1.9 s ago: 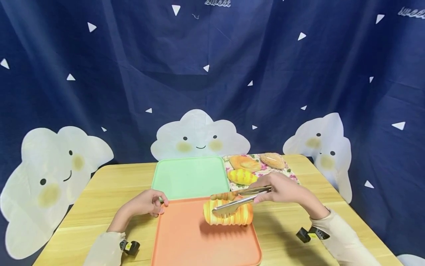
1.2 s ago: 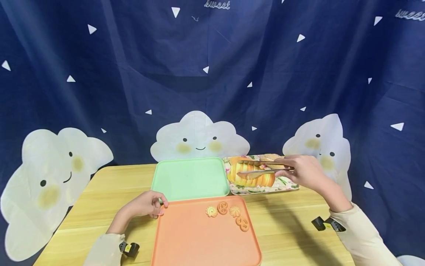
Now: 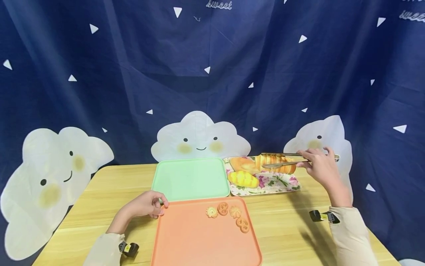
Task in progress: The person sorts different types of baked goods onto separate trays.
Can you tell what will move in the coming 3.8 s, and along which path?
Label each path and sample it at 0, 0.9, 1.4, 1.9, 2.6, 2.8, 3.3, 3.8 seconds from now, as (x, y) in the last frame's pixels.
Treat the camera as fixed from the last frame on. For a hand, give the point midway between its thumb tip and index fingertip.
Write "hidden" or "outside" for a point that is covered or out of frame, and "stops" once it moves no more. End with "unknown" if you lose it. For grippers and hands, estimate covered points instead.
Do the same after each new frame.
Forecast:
metal tongs: (292, 159) (293, 163) (293, 166) (292, 169) (292, 170) (292, 170) (290, 168) (280, 158)
long ridged bread loaf: (276, 164) (277, 167) (277, 170) (277, 175) stops
right hand: (298, 159) (298, 163) (297, 167) (296, 169) (295, 170) (296, 170) (296, 167) (286, 161)

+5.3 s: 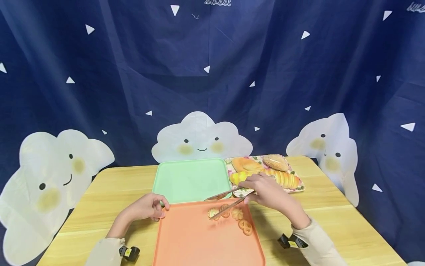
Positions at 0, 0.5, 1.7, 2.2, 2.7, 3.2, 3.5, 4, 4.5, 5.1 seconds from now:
metal tongs: (231, 199) (231, 202) (228, 205) (227, 204) (225, 197) (224, 181) (219, 170) (210, 166) (211, 167) (215, 170)
small round yellow cookie: (213, 214) (213, 214) (213, 215) (211, 215) (208, 209) (207, 187) (202, 175) (197, 170) (198, 173) (199, 176)
right hand: (241, 196) (238, 199) (236, 202) (235, 199) (234, 195) (232, 180) (227, 172) (217, 166) (217, 169) (221, 171)

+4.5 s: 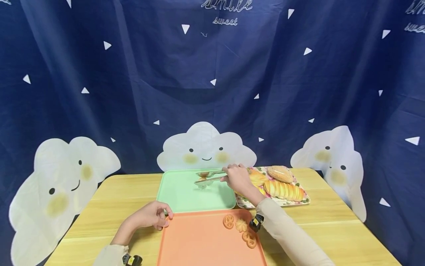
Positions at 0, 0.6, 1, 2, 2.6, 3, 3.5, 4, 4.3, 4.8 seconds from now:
metal tongs: (215, 176) (219, 179) (224, 187) (240, 198) (240, 208) (242, 208) (241, 209) (239, 210) (238, 208) (235, 200)
small brown pretzel cookie: (228, 221) (228, 221) (228, 221) (228, 221) (228, 221) (228, 221) (228, 221) (226, 222) (223, 220) (220, 207)
right hand: (222, 177) (226, 180) (233, 188) (250, 195) (249, 205) (250, 206) (248, 207) (246, 207) (244, 205) (244, 197)

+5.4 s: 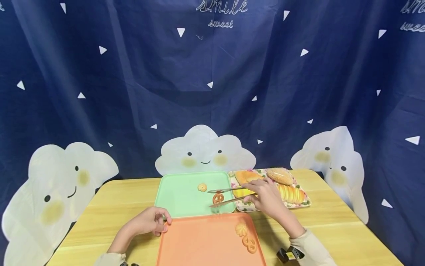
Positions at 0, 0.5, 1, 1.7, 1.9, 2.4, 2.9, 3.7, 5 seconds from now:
metal tongs: (233, 194) (236, 189) (232, 182) (228, 182) (227, 181) (227, 181) (239, 192) (254, 212) (246, 212)
small brown pretzel cookie: (218, 199) (218, 191) (218, 184) (217, 185) stops
flower-shaped swirl cookie: (241, 230) (241, 230) (241, 230) (241, 230) (241, 230) (241, 230) (241, 230) (241, 230) (234, 223)
right hand: (242, 194) (241, 189) (239, 182) (235, 186) (235, 185) (234, 183) (246, 189) (264, 208) (255, 208)

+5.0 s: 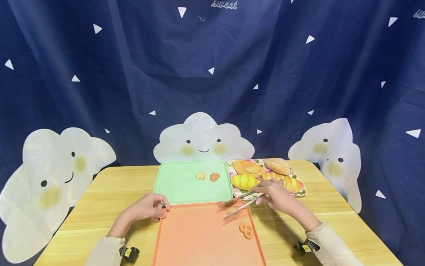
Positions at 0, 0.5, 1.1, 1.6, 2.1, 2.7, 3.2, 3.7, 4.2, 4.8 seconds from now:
metal tongs: (244, 202) (236, 192) (222, 181) (212, 182) (209, 183) (222, 181) (248, 189) (259, 209) (254, 206) (246, 202)
flower-shaped swirl cookie: (232, 212) (222, 200) (209, 186) (201, 188) stops
larger golden pretzel cookie: (246, 231) (246, 231) (246, 231) (246, 231) (246, 231) (246, 231) (246, 231) (246, 231) (241, 223) (234, 215)
right hand: (253, 198) (246, 189) (231, 180) (220, 181) (216, 181) (230, 181) (255, 185) (267, 204) (261, 201) (255, 199)

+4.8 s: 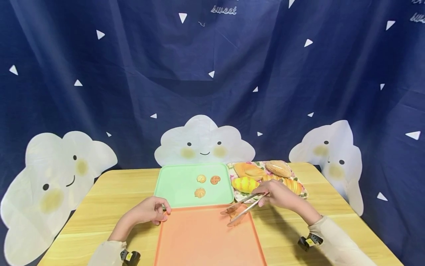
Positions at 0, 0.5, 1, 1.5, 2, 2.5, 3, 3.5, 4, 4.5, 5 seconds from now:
metal tongs: (247, 205) (248, 205) (248, 205) (246, 204) (242, 198) (242, 188) (236, 179) (232, 179) stops
larger golden pretzel cookie: (234, 217) (234, 217) (234, 215) (233, 213) (230, 207) (227, 195) (220, 184) (217, 194) stops
right hand: (255, 202) (258, 202) (257, 201) (255, 199) (254, 195) (252, 184) (245, 178) (242, 177) (242, 179) stops

